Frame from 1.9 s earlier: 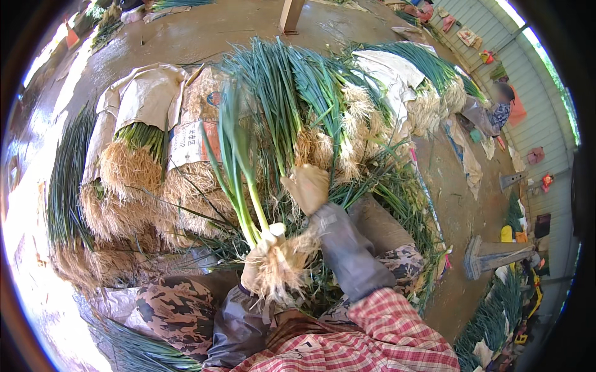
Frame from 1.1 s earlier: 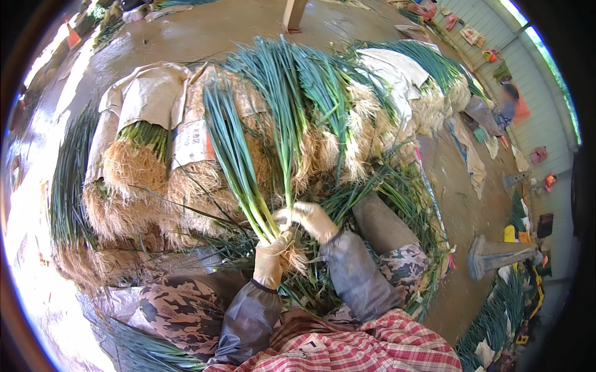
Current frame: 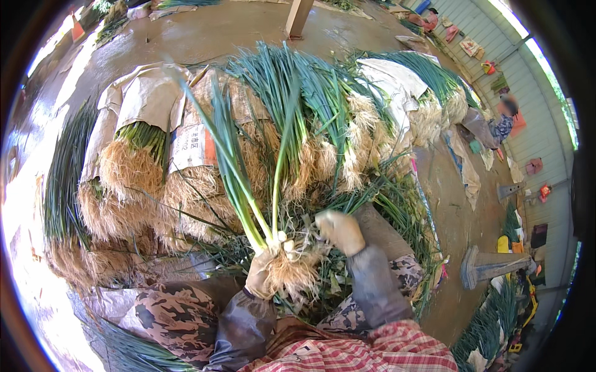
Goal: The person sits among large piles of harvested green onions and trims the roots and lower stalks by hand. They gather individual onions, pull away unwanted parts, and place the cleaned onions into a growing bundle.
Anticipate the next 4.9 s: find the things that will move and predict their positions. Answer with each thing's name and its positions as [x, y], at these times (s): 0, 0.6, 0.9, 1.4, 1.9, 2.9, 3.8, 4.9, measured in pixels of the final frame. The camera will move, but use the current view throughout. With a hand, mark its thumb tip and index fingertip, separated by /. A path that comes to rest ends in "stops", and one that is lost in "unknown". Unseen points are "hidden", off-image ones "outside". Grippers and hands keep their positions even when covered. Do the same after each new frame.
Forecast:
bunch of green onions: [253, 212] [257, 205] [258, 203] [260, 215] [263, 211] [240, 209] [268, 210] [278, 210]
left hand: [272, 246]/[282, 238] [285, 245]/[288, 242] [288, 248]/[290, 246] [285, 246]/[291, 242] [296, 251]/[301, 249] [282, 245]/[281, 226] [302, 250]/[297, 245] [306, 263]/[310, 254]
right hand: [319, 217]/[322, 219] [284, 226]/[293, 224] [293, 204]/[288, 209] [335, 257]/[329, 262] [296, 211]/[288, 219] [299, 201]/[300, 198] [337, 251]/[331, 250] [307, 226]/[304, 218]

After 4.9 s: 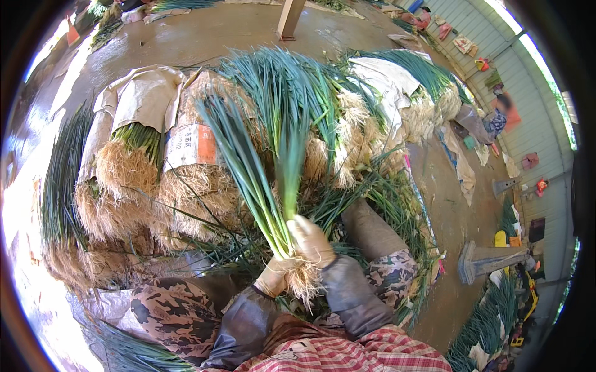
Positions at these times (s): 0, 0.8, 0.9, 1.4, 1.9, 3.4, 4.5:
bunch of green onions: [268, 206] [235, 203] [240, 202] [248, 205] [250, 206] [252, 212] [255, 205]
left hand: [297, 258]/[301, 249] [270, 243]/[275, 233] [277, 244]/[284, 237] [280, 247]/[289, 240] [282, 248]/[294, 238] [265, 247]/[284, 234] [279, 250]/[297, 241]
right hand: [297, 221]/[295, 214] [278, 211]/[281, 214] [287, 209]/[280, 216] [278, 215]/[274, 218] [292, 211]/[298, 213] [345, 223]/[332, 227] [301, 210]/[291, 215]

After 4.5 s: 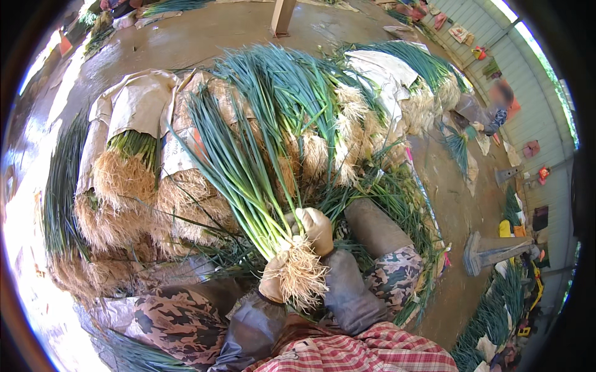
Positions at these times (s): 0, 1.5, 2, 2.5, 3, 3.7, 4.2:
left hand: [281, 252]/[300, 241] [283, 249]/[293, 240] [284, 249]/[294, 240] [272, 250]/[290, 238] [262, 249]/[280, 236] [273, 249]/[291, 239] [267, 262]/[285, 253]
right hand: [302, 209]/[293, 215] [303, 201]/[296, 208] [303, 202]/[300, 206] [284, 199]/[277, 201] [321, 201]/[310, 208] [340, 240]/[335, 258] [267, 214]/[271, 202]

